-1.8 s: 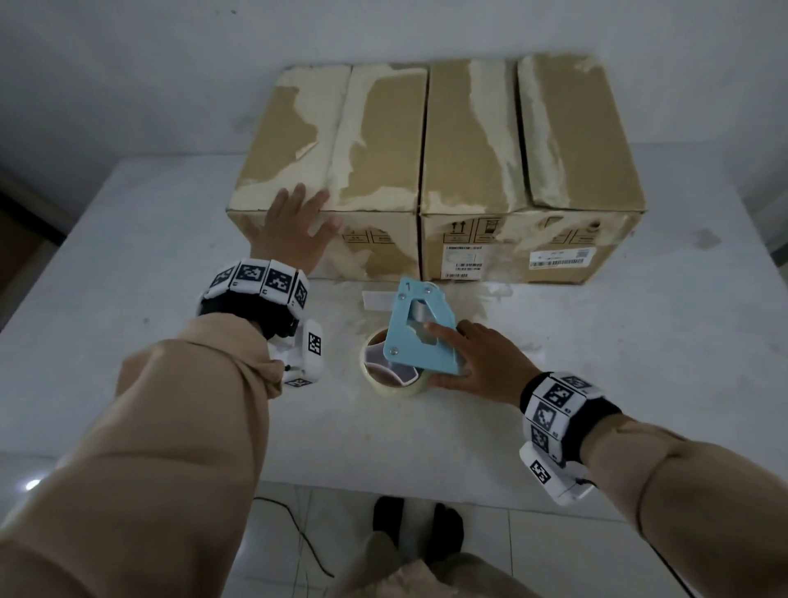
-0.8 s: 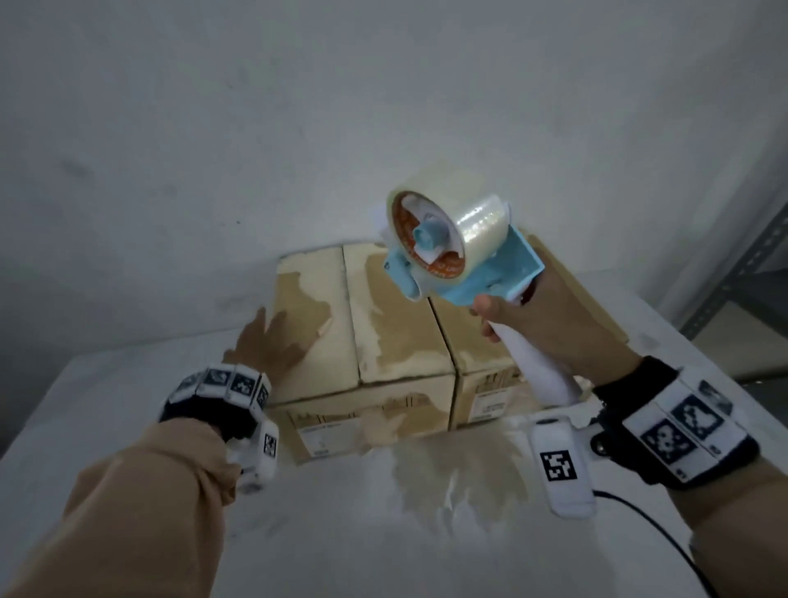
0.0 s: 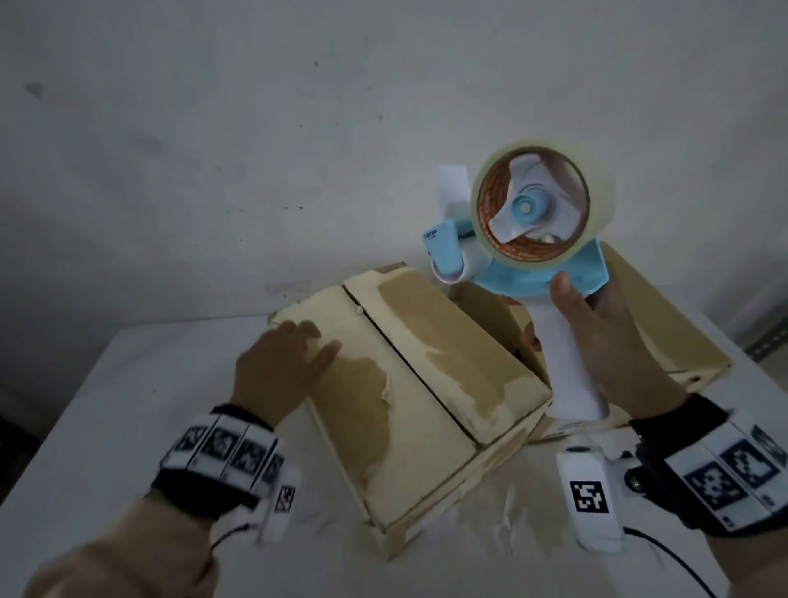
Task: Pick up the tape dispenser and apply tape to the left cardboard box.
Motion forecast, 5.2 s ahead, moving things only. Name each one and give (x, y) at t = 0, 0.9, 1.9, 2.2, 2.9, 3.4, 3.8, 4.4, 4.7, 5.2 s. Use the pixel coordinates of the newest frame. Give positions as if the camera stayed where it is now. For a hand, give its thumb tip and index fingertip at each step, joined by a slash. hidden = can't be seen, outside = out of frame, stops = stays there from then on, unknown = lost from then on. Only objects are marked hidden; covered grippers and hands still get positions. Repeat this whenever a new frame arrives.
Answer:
blue tape dispenser with clear tape roll: (532, 240) (450, 260) (474, 308) (420, 319) (412, 340) (403, 353) (399, 355) (392, 352) (396, 351) (400, 354)
cardboard box with torn surface: (412, 388) (433, 466) (434, 459) (434, 459) (434, 459) (434, 459) (434, 459) (434, 459) (434, 459) (441, 461)
left hand: (340, 339)/(315, 337) (347, 449)/(313, 385) (365, 323)/(375, 340) (350, 345)/(358, 346) (329, 340)/(324, 350) (331, 351)/(327, 354) (336, 368)/(334, 369) (349, 389)/(352, 373) (339, 363)/(348, 356) (353, 407)/(371, 380)
right hand: (554, 272)/(538, 259) (491, 290)/(458, 300) (502, 357)/(491, 319) (467, 375)/(473, 310) (454, 418)/(469, 337) (428, 416)/(450, 353) (424, 411)/(444, 346) (418, 401)/(433, 342) (418, 408)/(442, 351) (428, 410)/(445, 338)

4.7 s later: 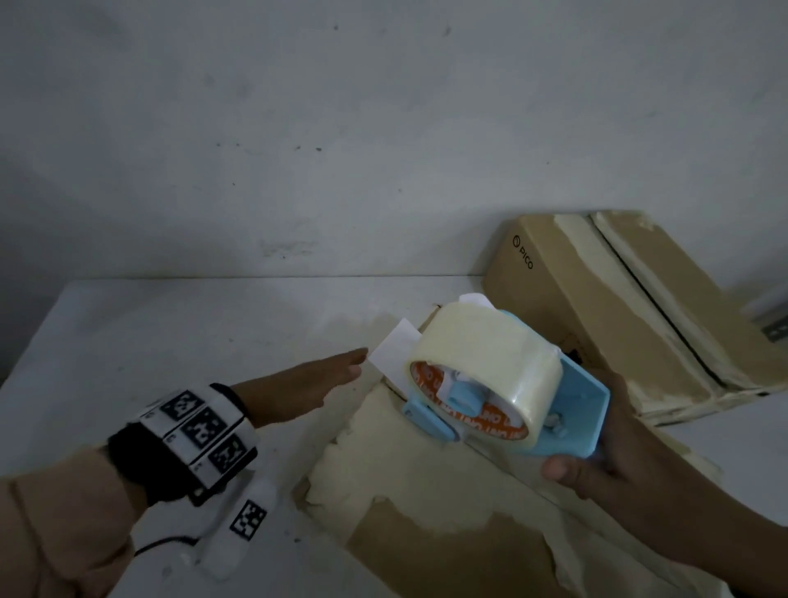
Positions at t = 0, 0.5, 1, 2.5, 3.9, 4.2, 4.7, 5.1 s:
blue tape dispenser with clear tape roll: (496, 380) (505, 386) (496, 378) (783, 572) outside outside outside outside
cardboard box with torn surface: (499, 493) (505, 492) (528, 536) (525, 517) (567, 547) (578, 545) (576, 536) (593, 536)
left hand: (376, 363)/(377, 347) (398, 421)/(404, 377) (403, 451)/(393, 390) (376, 401)/(375, 354) outside/(514, 479) outside/(522, 478) outside/(524, 476) outside/(528, 475)
right hand: (578, 496)/(545, 376) (573, 487)/(564, 366) (550, 460)/(534, 387) outside outside outside outside outside

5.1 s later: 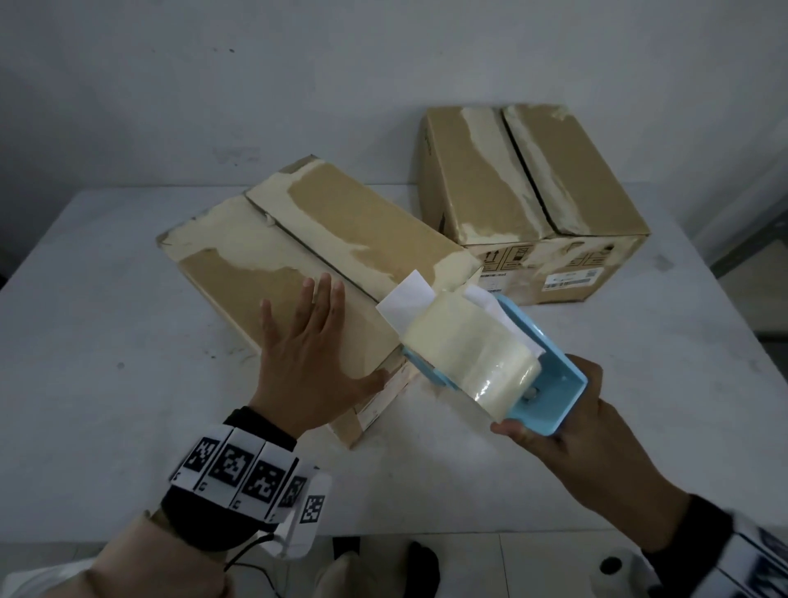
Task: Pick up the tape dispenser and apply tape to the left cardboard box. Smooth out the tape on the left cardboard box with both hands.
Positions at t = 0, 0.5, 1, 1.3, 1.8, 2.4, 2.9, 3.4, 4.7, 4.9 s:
blue tape dispenser with clear tape roll: (486, 355) (471, 381) (510, 387) (543, 398) (534, 383) (516, 380) (532, 373) stops
cardboard box with torn surface: (318, 271) (323, 272) (325, 273) (326, 272) (325, 266) (326, 268) (326, 281) (318, 273) (305, 251) (304, 247)
left hand: (389, 368)/(336, 275) (402, 380)/(338, 279) (388, 366)/(336, 278) (401, 378)/(377, 288) (431, 318)/(394, 270) (433, 348)/(402, 263) (301, 246)/(292, 212) (312, 254)/(313, 226) (262, 190)/(260, 163) (267, 184)/(267, 158)
right hand: (504, 425)/(520, 359) (510, 419)/(525, 377) (537, 475)/(546, 388) (554, 442)/(604, 382) (542, 441)/(582, 396) (542, 403)/(552, 359) (355, 341)/(372, 302) (352, 335)/(364, 299) (320, 322)/(334, 276) (309, 313)/(325, 277)

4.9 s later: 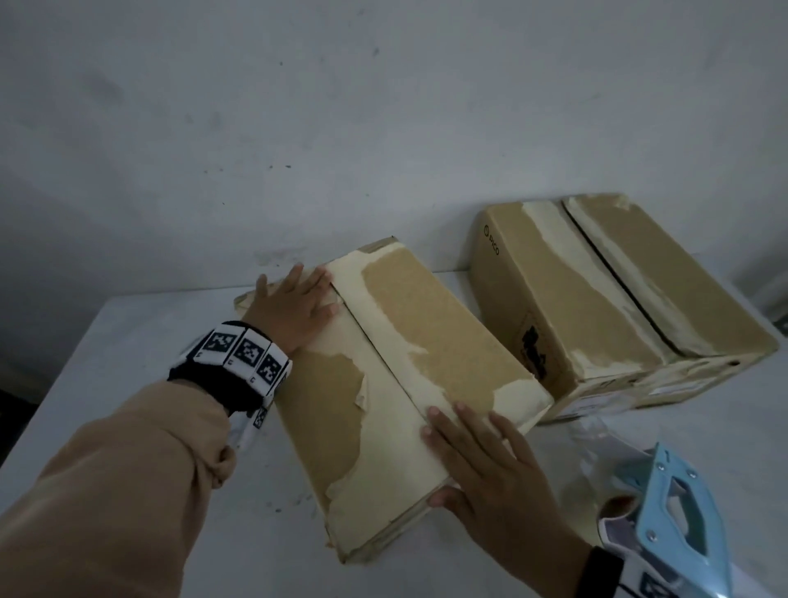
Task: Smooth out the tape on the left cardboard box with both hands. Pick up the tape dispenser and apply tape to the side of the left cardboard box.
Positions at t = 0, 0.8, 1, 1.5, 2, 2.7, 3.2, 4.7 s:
blue tape dispenser with clear tape roll: (665, 518) (665, 518) (665, 518) (665, 518) (665, 518) (654, 530) (665, 437) (446, 357)
cardboard box with torn surface: (388, 380) (398, 355) (400, 356) (398, 355) (398, 359) (394, 350) stops
left hand: (336, 305)/(330, 272) (393, 429)/(385, 412) (404, 442)/(393, 430) (421, 453)/(398, 418) (430, 437)/(412, 395) (425, 432)/(405, 394) (441, 439)/(409, 407) (354, 401)/(362, 404)
right hand: (425, 485)/(427, 425) (426, 477)/(415, 437) (447, 457)/(434, 421) (467, 452)/(456, 406) (609, 528)/(605, 463) (718, 595)/(700, 514) outside/(729, 422) (519, 431)/(513, 315)

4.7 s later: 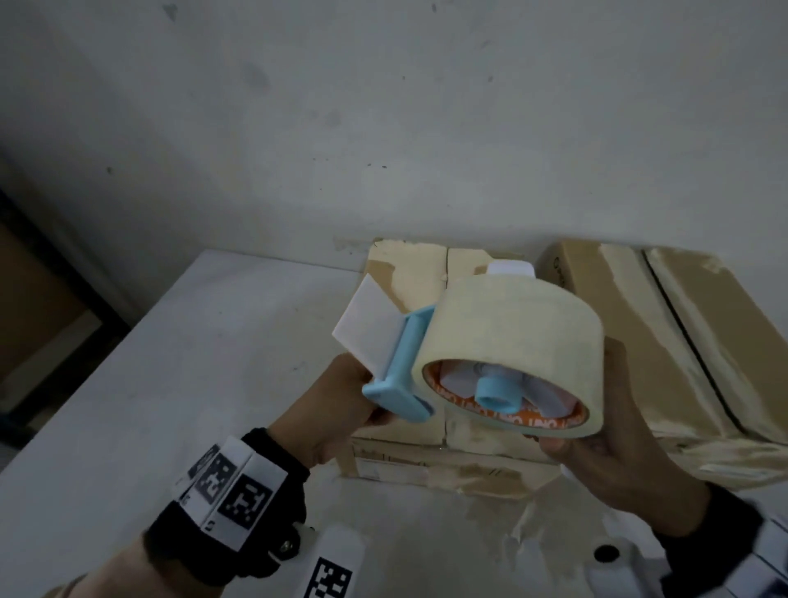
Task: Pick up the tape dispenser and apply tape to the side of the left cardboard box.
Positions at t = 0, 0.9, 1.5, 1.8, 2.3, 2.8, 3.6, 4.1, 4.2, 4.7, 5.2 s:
blue tape dispenser with clear tape roll: (499, 358) (506, 381) (482, 397) (486, 396) (493, 395) (495, 396) (412, 354) (495, 396) (535, 412) (572, 446) (618, 481)
cardboard box with torn surface: (437, 345) (437, 345) (437, 345) (437, 345) (437, 345) (437, 345) (447, 328) (432, 334) (436, 336) (429, 339) (432, 344)
left hand: (402, 380)/(411, 381) (314, 399)/(320, 414) (309, 401)/(315, 420) (319, 402)/(324, 429) (326, 406)/(318, 426) (316, 411)/(325, 430) (325, 350)/(326, 345) (348, 339)/(326, 336) (348, 338)/(325, 337) (409, 393)/(357, 346) (423, 387)/(359, 344)
right hand: (555, 432)/(572, 331) (565, 460)/(555, 344) (531, 464)/(526, 353) (534, 470)/(528, 365) (535, 463)/(532, 360) (545, 471)/(536, 361) (438, 418)/(456, 334) (535, 475)/(551, 365) (581, 504)/(598, 386) (636, 555)/(640, 414) (683, 583)/(688, 451)

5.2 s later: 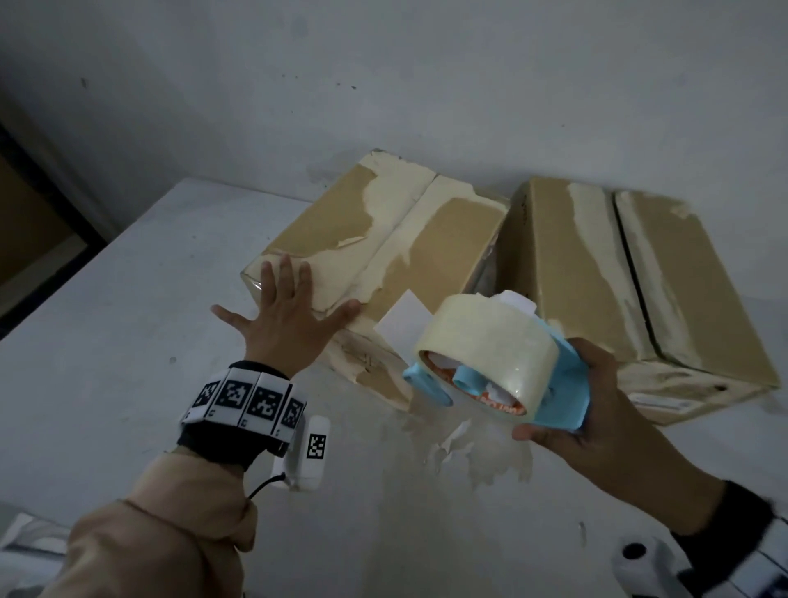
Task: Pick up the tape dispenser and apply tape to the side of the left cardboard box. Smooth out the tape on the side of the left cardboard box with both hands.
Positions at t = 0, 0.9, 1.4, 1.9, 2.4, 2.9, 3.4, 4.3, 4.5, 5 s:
blue tape dispenser with clear tape roll: (495, 363) (519, 380) (476, 461) (442, 452) stops
cardboard box with torn surface: (379, 265) (381, 265) (379, 264) (379, 263) (378, 260) (360, 256) (367, 258) (365, 252) stops
left hand: (358, 297)/(306, 258) (358, 297)/(306, 259) (370, 319)/(362, 277) (315, 267)/(296, 230) (306, 261)/(277, 227) (293, 278)/(276, 247) (346, 304)/(334, 303) (286, 329)/(284, 283) (353, 320)/(349, 282) (378, 318)/(376, 299)
right hand: (528, 442)/(561, 336) (531, 465)/(579, 385) (511, 535)/(518, 448) (432, 399)/(470, 336) (408, 393)/(458, 348) (415, 321)/(443, 297) (352, 309)/(378, 305) (446, 372)/(460, 311) (414, 339)/(430, 293) (448, 331)/(437, 308)

